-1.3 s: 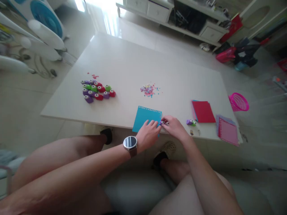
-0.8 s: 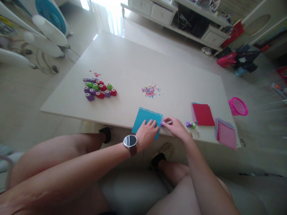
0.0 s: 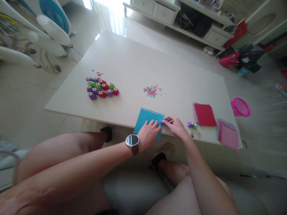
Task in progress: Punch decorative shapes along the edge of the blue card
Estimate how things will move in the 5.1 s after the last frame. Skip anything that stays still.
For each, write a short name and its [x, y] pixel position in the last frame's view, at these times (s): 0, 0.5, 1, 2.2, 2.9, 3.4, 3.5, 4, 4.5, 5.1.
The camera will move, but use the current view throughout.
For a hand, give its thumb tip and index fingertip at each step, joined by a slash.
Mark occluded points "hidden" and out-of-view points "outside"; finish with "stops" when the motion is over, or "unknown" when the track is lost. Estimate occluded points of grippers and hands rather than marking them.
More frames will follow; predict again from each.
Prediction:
purple craft punch: [163, 122] [163, 121] [164, 122] [169, 121] [171, 123] [159, 116] [151, 113] hidden hidden [114, 95]
left hand: [155, 132]/[159, 129] [155, 131]/[164, 121] [155, 128]/[164, 122] [154, 135]/[157, 128] [155, 135]/[157, 128] [160, 118]/[158, 113] [153, 116]/[154, 110] [129, 106]/[134, 106] [125, 104]/[124, 101] [153, 127]/[156, 127]
right hand: [163, 121]/[163, 122] [163, 121]/[167, 123] [163, 122]/[166, 123] [171, 126]/[165, 119] [173, 124]/[169, 121] [159, 121]/[158, 115] [159, 121]/[158, 115] [157, 124]/[154, 121] [157, 125]/[154, 124] [190, 125]/[191, 125]

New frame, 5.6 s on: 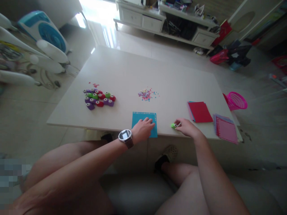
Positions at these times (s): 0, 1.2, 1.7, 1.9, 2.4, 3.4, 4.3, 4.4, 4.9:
blue card: [144, 124] [142, 130] [143, 130] [143, 129] [144, 129] [143, 129] [144, 132] stops
green craft punch: [174, 125] [167, 125] [163, 124] [161, 124] [159, 124] [157, 125] [156, 126] stops
left hand: [149, 130]/[152, 129] [142, 123]/[146, 118] [142, 119]/[146, 121] [143, 119]/[146, 121] [144, 119]/[147, 120] [144, 119]/[149, 118] [151, 129]/[150, 126] stops
right hand: [176, 128]/[174, 126] [168, 127]/[165, 124] [166, 126]/[162, 124] [164, 125]/[160, 124] [162, 125]/[159, 124] [161, 126]/[158, 125] [158, 128]/[157, 127] stops

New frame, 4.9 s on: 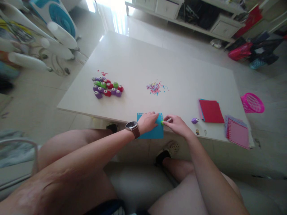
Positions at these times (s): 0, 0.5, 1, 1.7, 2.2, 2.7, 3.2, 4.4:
blue card: [150, 125] [150, 125] [150, 125] [150, 126] [149, 124] [148, 121] [149, 121] [152, 120]
green craft punch: [163, 122] [162, 122] [163, 122] [163, 121] [168, 120] [172, 120] hidden [175, 123]
left hand: [157, 124]/[156, 120] [159, 125]/[157, 120] [166, 121]/[156, 119] [163, 120]/[154, 119] [155, 124]/[157, 120] [155, 129]/[156, 123] [158, 129]/[158, 123] [158, 126]/[160, 120]
right hand: [163, 122]/[163, 122] [162, 122]/[163, 121] [162, 123]/[166, 122] [160, 122]/[165, 124] [170, 123]/[166, 120] [174, 123]/[167, 120] [172, 117]/[168, 110] [175, 121]/[174, 116]

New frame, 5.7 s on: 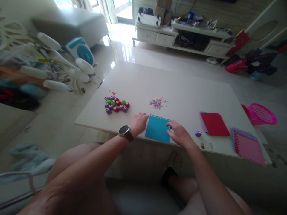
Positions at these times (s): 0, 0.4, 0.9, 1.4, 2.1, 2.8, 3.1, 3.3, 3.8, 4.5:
blue card: [158, 128] [158, 128] [159, 128] [152, 133] [151, 135] [153, 135] stops
purple craft punch: [198, 134] [198, 134] [197, 130] [171, 125] [170, 129] [168, 130] [168, 130] [168, 130] [166, 133] [168, 134]
left hand: [143, 122]/[147, 122] [137, 117]/[134, 114] [153, 126]/[156, 122] [154, 130]/[157, 126] [151, 128]/[153, 126] [154, 128]/[157, 123] [154, 128]/[157, 123] [154, 128]/[158, 123] [154, 129]/[159, 123] [160, 135]/[159, 130]
right hand: [167, 130]/[165, 128] [169, 130]/[167, 129] [192, 130]/[194, 128] [176, 133]/[172, 131] [171, 131]/[166, 130] [170, 132]/[168, 131] [169, 131]/[168, 131] [169, 131]/[168, 131] [167, 133]/[165, 134] [167, 133]/[166, 133]

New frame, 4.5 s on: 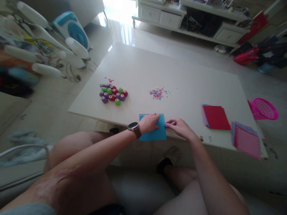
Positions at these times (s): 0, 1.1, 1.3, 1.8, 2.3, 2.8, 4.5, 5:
blue card: [152, 127] [152, 127] [152, 127] [153, 127] [152, 127] [151, 125] [150, 118] [150, 118]
purple craft punch: [167, 125] [166, 124] [166, 124] [166, 124] [171, 125] [176, 123] [166, 121] [133, 116]
left hand: [159, 127]/[158, 122] [165, 124]/[158, 121] [168, 123]/[158, 120] [166, 123]/[158, 118] [157, 121]/[157, 121] [155, 133]/[157, 126] [168, 154]/[172, 143] unknown
right hand: [166, 125]/[165, 125] [163, 124]/[165, 123] [163, 125]/[166, 123] [162, 125]/[165, 123] [170, 126]/[170, 120] [178, 125]/[173, 122] [165, 122]/[163, 120] [136, 119]/[134, 118]

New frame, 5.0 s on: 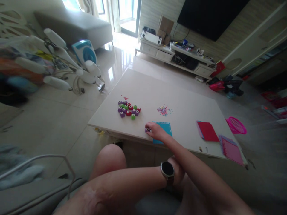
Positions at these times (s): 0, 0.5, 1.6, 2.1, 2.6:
purple craft punch: [148, 129] [137, 121] stops
right hand: [148, 132]/[147, 131] [158, 109]/[158, 109] [172, 108]/[170, 107] [172, 111]/[169, 110] [160, 127]/[157, 126]

